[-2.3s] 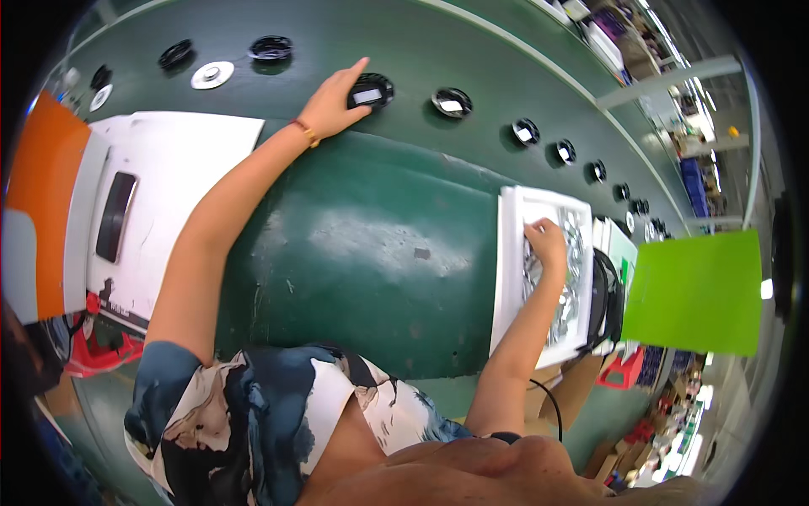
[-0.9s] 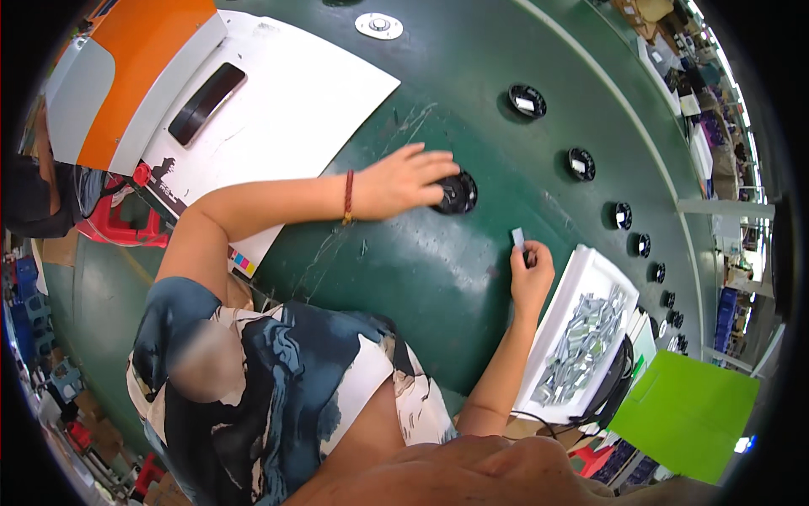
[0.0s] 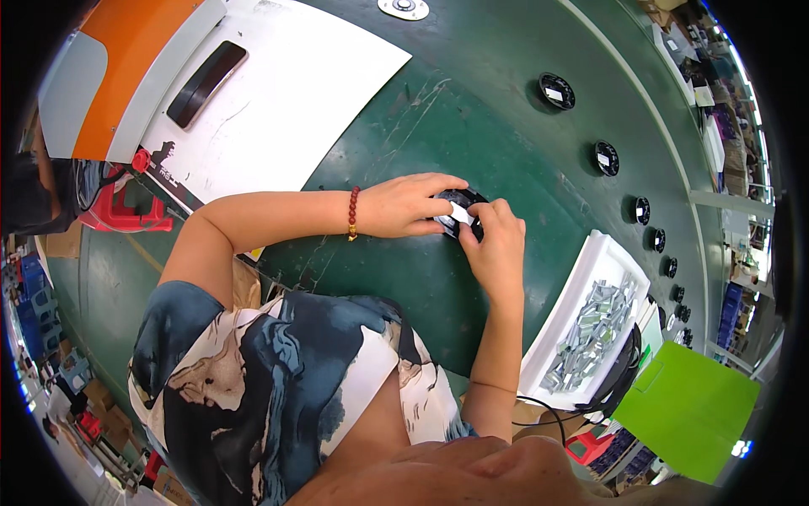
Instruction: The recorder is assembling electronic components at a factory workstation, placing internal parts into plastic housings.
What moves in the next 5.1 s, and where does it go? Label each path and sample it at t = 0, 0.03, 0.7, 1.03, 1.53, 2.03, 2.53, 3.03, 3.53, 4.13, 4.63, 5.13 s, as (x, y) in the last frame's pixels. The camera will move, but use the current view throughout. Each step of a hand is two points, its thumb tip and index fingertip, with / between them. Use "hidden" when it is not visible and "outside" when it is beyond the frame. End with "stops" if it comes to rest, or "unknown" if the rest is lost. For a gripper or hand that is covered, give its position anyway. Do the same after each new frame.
black oval plastic housing: (461, 213) (461, 213) (461, 211) (459, 208) (466, 206) (536, 152) (536, 71) (581, 106) stops
black oval plastic housing: outside outside outside outside outside outside outside outside (465, 51) (458, 173) (467, 196) (463, 201)
small silver metal plate: (461, 214) (461, 214) (458, 211) (457, 207) (465, 206) (533, 154) (532, 72) (579, 109) stops
small silver metal plate: hidden hidden hidden hidden hidden hidden hidden (543, 199) (543, 205) (540, 198) (479, 207) (466, 202)
left hand: (436, 229)/(451, 210) (436, 230)/(449, 213) (435, 229)/(441, 215) (436, 227)/(433, 214) (435, 228)/(476, 188) (483, 164)/(520, 114) (525, 87)/(538, 46) outside (433, 58)/(437, 54) (438, 169)/(447, 159) (430, 218)/(449, 207) (426, 208)/(453, 202)
right hand: (464, 226)/(472, 211) (465, 226)/(473, 211) (462, 250)/(474, 220) (463, 248)/(473, 217) (570, 235)/(570, 229) (624, 279)/(630, 277) (635, 266)/(640, 265) (544, 209)/(553, 203) (540, 216)/(548, 213) (536, 211)/(542, 208) (484, 221)/(493, 207) (473, 213)/(479, 202)

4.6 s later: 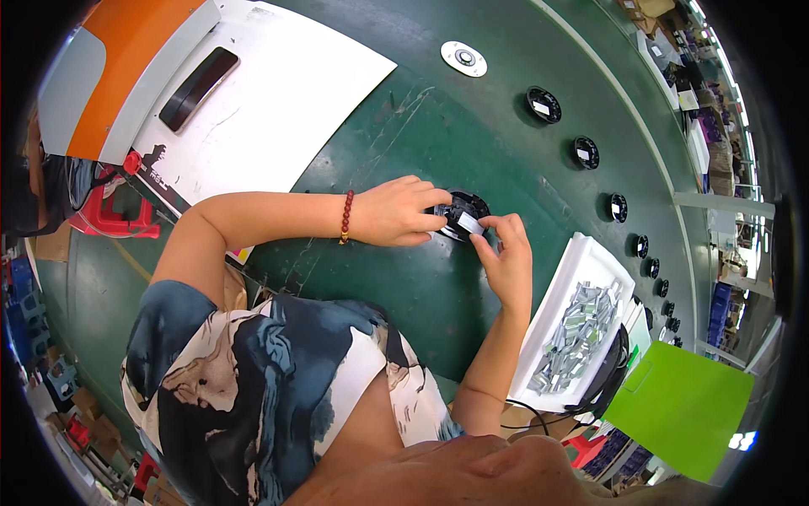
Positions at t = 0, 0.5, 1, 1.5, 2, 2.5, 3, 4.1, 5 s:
black oval plastic housing: (460, 215) (457, 217) (459, 212) (459, 210) (478, 212) (478, 211) (480, 105) (486, 55) (486, 55)
black oval plastic housing: outside outside outside outside outside outside outside outside (394, 88)
small silver metal plate: (470, 224) (459, 216) (459, 210) (459, 209) (482, 212) (479, 211) (475, 108) (484, 58) (484, 58)
small silver metal plate: hidden hidden hidden hidden hidden hidden hidden (539, 220) (496, 220)
left hand: (423, 234)/(442, 224) (418, 224)/(446, 220) (419, 221)/(446, 217) (422, 223)/(453, 214) (438, 222)/(489, 178) (435, 223)/(489, 190) (466, 122)/(502, 80) outside (368, 114)/(375, 113)
right hand: (475, 237)/(484, 224) (464, 229)/(470, 219) (473, 238)/(473, 221) (476, 244)/(475, 225) (618, 292)/(622, 294) (607, 276)/(611, 285) (611, 272)/(617, 279) (547, 224)/(551, 217) (503, 231)/(508, 220)

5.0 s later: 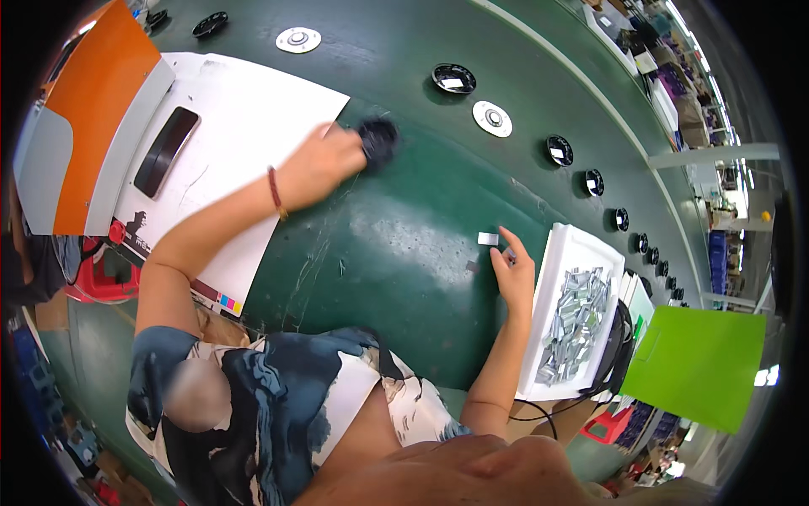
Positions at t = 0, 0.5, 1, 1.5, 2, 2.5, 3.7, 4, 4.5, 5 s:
black oval plastic housing: (375, 142) (433, 244) (430, 254) (419, 244) (422, 243) (425, 243) (427, 233) (453, 176) (419, 58) (420, 61)
small silver metal plate: (488, 239) (493, 245) (494, 242) (425, 249) (419, 243) (423, 242) (425, 234) (451, 177) (418, 60) (421, 64)
left hand: (348, 162)/(356, 160) (419, 209)/(431, 199) (403, 241)/(416, 218) (408, 257)/(409, 243) (407, 260)/(416, 245) (407, 261)/(413, 246) (403, 254)/(431, 207) (413, 188)/(433, 137) (433, 76)/(430, 36) (336, 29)/(335, 14)
right hand: (496, 249)/(499, 237) (489, 247)/(497, 242) (493, 245)/(500, 242) (442, 257)/(449, 244) (439, 249)/(443, 238) (443, 271)/(443, 247) (606, 269)/(603, 264) (592, 267)/(596, 268) (601, 273)/(604, 285) (597, 265)/(602, 279)

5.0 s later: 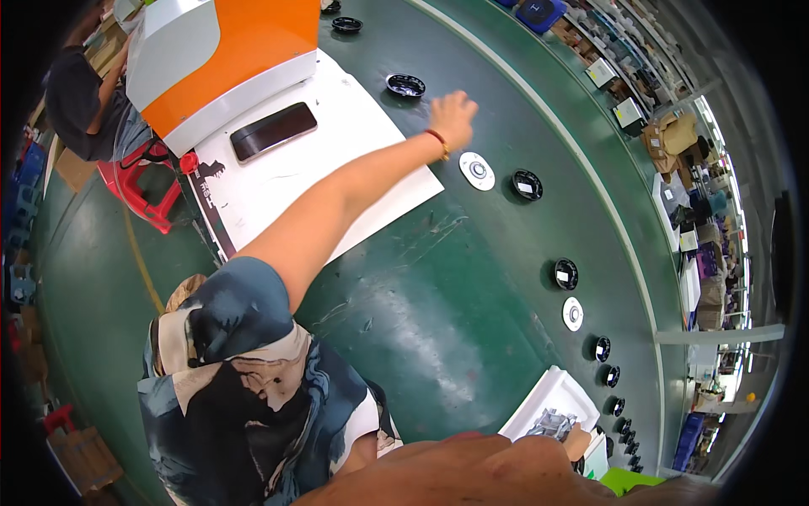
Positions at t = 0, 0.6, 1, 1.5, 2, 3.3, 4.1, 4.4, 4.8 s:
black oval plastic housing: (404, 86) (445, 148) (447, 325) (443, 328) stops
small silver metal plate: hidden hidden (480, 334) (482, 336) (442, 335) stops
left hand: (465, 125)/(471, 111) (421, 155)/(423, 153) (416, 332)/(421, 331) (415, 329)/(428, 316) (418, 336)/(428, 324) (420, 339)/(425, 329) (415, 339)/(453, 317) (412, 340)/(434, 336) (417, 335)/(448, 327)
right hand: (574, 421)/(573, 436) (574, 407)/(580, 409) (479, 348)/(490, 344) (480, 350)/(487, 348) (443, 350)/(455, 343) (437, 364)/(448, 344) (494, 360)/(501, 355) stops

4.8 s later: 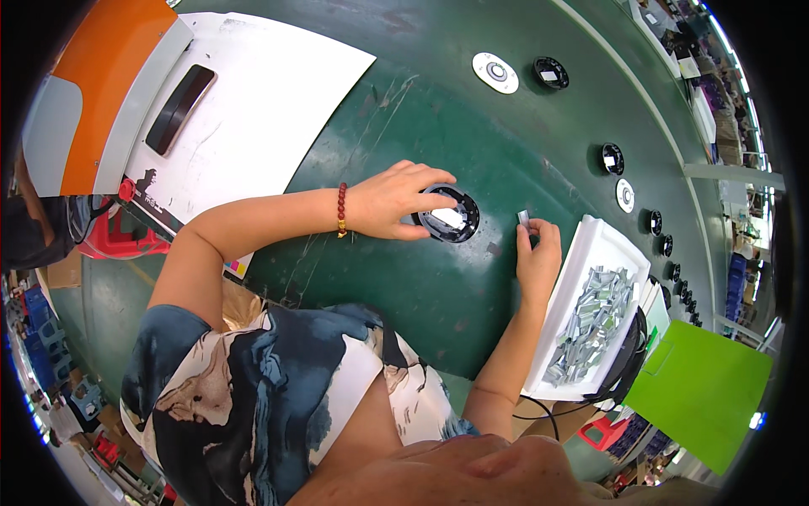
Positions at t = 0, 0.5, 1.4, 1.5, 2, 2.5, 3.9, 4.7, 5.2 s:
black oval plastic housing: (447, 214) (455, 79) (459, 29) stops
black oval plastic housing: hidden outside outside outside (374, 83) (400, 182) (436, 223) (442, 224) (445, 225)
small silver metal plate: (447, 216) (448, 78) (528, 71) stops
small silver metal plate: (523, 219) (525, 225) (524, 222) (524, 224) (517, 221) (512, 218) (437, 223) (442, 224) (445, 225)
left hand: (420, 230)/(450, 208) (438, 97)/(461, 48) outside outside (364, 93)/(376, 89) (391, 210)/(393, 181) (412, 242)/(416, 222) (415, 241)/(426, 224) (413, 241)/(429, 224)
right hand: (522, 227)/(530, 224) (520, 234)/(532, 232) (518, 234)/(529, 232) (517, 236)/(528, 234) (516, 233)/(526, 232) (512, 228)/(519, 226) (444, 235)/(454, 224) (457, 255)/(458, 233) (475, 259)/(480, 232)

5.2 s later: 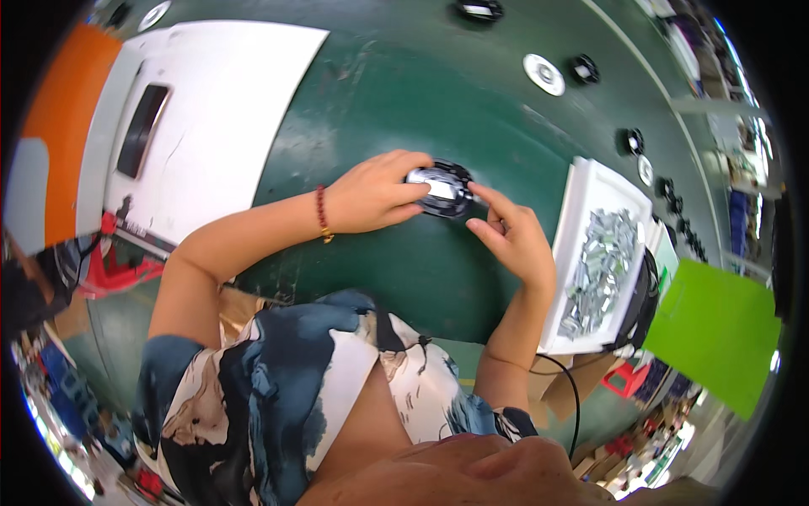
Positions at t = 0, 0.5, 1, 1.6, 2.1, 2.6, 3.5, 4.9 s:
black oval plastic housing: (441, 190) (441, 190) (442, 184) (447, 119) outside outside stops
black oval plastic housing: outside outside outside outside outside outside (418, 172) (428, 176)
small silver metal plate: (441, 190) (443, 191) (442, 185) (444, 121) outside (435, 0) stops
small silver metal plate: hidden hidden (586, 174) (516, 159) (519, 160) (517, 156) (512, 154) (432, 196)
left hand: (410, 211)/(424, 190) (409, 214)/(439, 169) (416, 210)/(452, 154) (432, 141)/(461, 82) (429, 12)/outside outside (372, 165)/(377, 159) (394, 170)/(403, 152)
right hand: (478, 220)/(479, 191) (599, 211)/(607, 225) (582, 180)/(588, 182) (518, 174)/(526, 169) (516, 173)/(525, 170) (518, 170)/(526, 165) (514, 167)/(521, 165) (442, 208)/(441, 199)

